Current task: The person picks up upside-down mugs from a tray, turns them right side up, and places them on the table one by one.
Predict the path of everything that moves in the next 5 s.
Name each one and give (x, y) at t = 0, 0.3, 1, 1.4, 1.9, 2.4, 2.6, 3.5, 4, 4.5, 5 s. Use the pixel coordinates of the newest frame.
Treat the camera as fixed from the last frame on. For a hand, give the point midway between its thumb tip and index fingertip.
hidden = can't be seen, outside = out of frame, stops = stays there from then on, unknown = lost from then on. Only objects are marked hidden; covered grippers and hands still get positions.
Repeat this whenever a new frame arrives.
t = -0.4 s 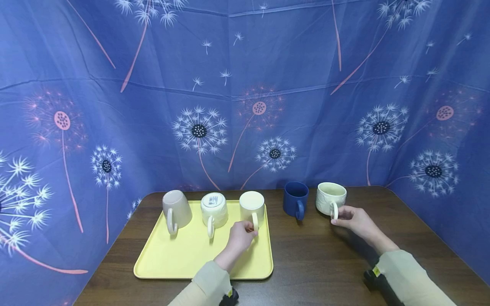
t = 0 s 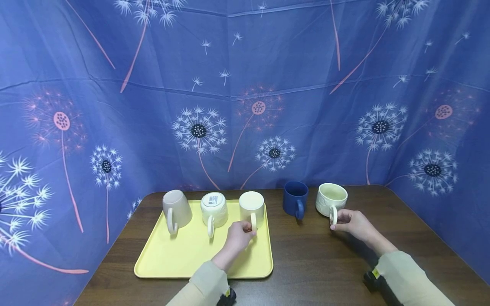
pale yellow mug: (252, 208) (252, 209) (251, 211) (252, 213) (251, 214) (252, 215) (254, 215) (252, 219) (251, 222) (256, 230) (264, 239)
left hand: (259, 235) (257, 237) (254, 235) (255, 233) (256, 232) (256, 227) (256, 225) (254, 221) (252, 224) (257, 232) (264, 242)
right hand: (338, 227) (338, 229) (342, 229) (345, 223) (333, 221) (327, 220) (325, 218) (308, 220) (297, 219) (286, 224) (278, 231)

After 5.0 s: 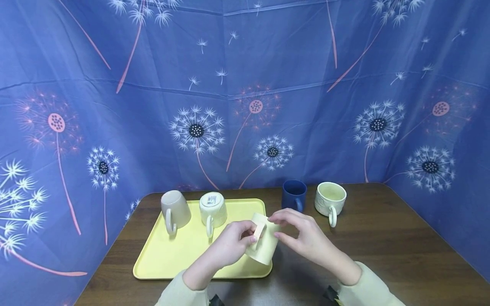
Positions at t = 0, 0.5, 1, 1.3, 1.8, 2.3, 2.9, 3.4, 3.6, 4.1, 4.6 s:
pale yellow mug: (263, 239) (268, 247) (272, 254) (274, 258) (276, 260) (280, 257) (278, 257) (275, 255) (273, 254) (270, 255) (268, 260)
left hand: (263, 241) (268, 246) (272, 252) (275, 255) (274, 251) (273, 249) (273, 245) (274, 242) (273, 240) (275, 238) (276, 242)
right hand: (277, 230) (274, 233) (275, 239) (276, 242) (282, 244) (288, 244) (289, 242) (289, 243) (289, 243) (288, 248) (285, 254)

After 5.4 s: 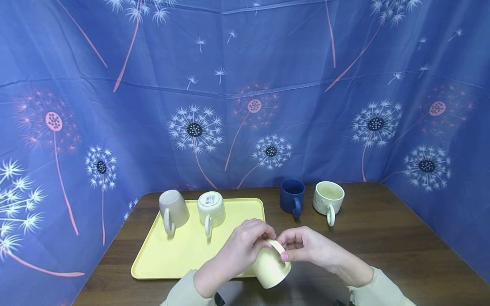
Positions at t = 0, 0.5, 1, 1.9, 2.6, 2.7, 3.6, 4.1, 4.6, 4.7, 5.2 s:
pale yellow mug: (270, 263) (271, 262) (276, 250) (304, 226) (328, 208) (335, 204) (365, 189) (371, 192) (370, 189) (369, 190) (365, 192)
left hand: (279, 244) (280, 245) (269, 237) (233, 226) (217, 226) (214, 226) (211, 229) (210, 237) stops
right hand: (283, 258) (285, 258) (294, 254) (327, 233) (353, 219) (358, 216) (384, 200) (386, 200) (383, 198) (381, 198) (374, 200)

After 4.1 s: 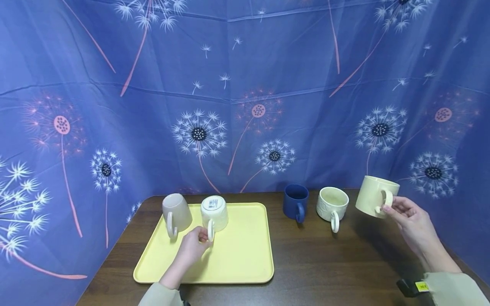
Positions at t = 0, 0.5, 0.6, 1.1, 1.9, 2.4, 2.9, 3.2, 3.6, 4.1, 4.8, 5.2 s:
left hand: (212, 242) (214, 242) (214, 243) (215, 243) (215, 245) (216, 245) (217, 245) (218, 243) (219, 241) (219, 236) (222, 231) (222, 226)
right hand: (392, 206) (388, 204) (386, 204) (380, 206) (375, 220) (375, 223) (381, 221) (385, 220) (375, 218) (360, 213) (333, 212) (319, 213)

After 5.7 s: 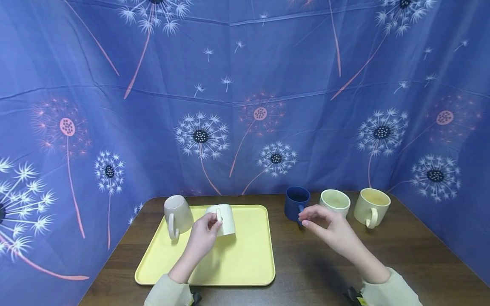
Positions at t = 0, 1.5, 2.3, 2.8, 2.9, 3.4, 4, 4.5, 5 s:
white embossed mug: (220, 220) (249, 235) (265, 249) (271, 256) (271, 256) (275, 258) (279, 260) stops
left hand: (224, 224) (248, 238) (264, 251) (270, 256) (270, 256) (272, 253) (273, 248) (272, 245) (272, 243)
right hand: (307, 221) (283, 230) (273, 233) (271, 239) (271, 240) (276, 242) (284, 241) (287, 241) (288, 244)

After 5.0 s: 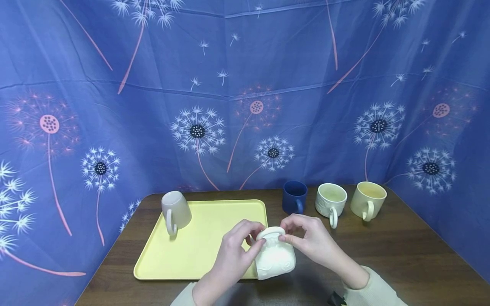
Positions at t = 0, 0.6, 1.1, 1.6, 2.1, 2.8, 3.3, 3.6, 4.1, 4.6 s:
white embossed mug: (274, 256) (268, 257) (261, 257) (260, 259) (263, 262) (262, 258) (267, 245) (275, 236) (288, 227) (298, 226)
left hand: (270, 237) (270, 235) (270, 236) (272, 239) (273, 239) (271, 237) (246, 227) (234, 227) (212, 222) (192, 222)
right hand: (285, 237) (285, 241) (282, 243) (277, 249) (278, 252) (281, 258) (293, 255) (301, 253) (310, 248) (314, 248)

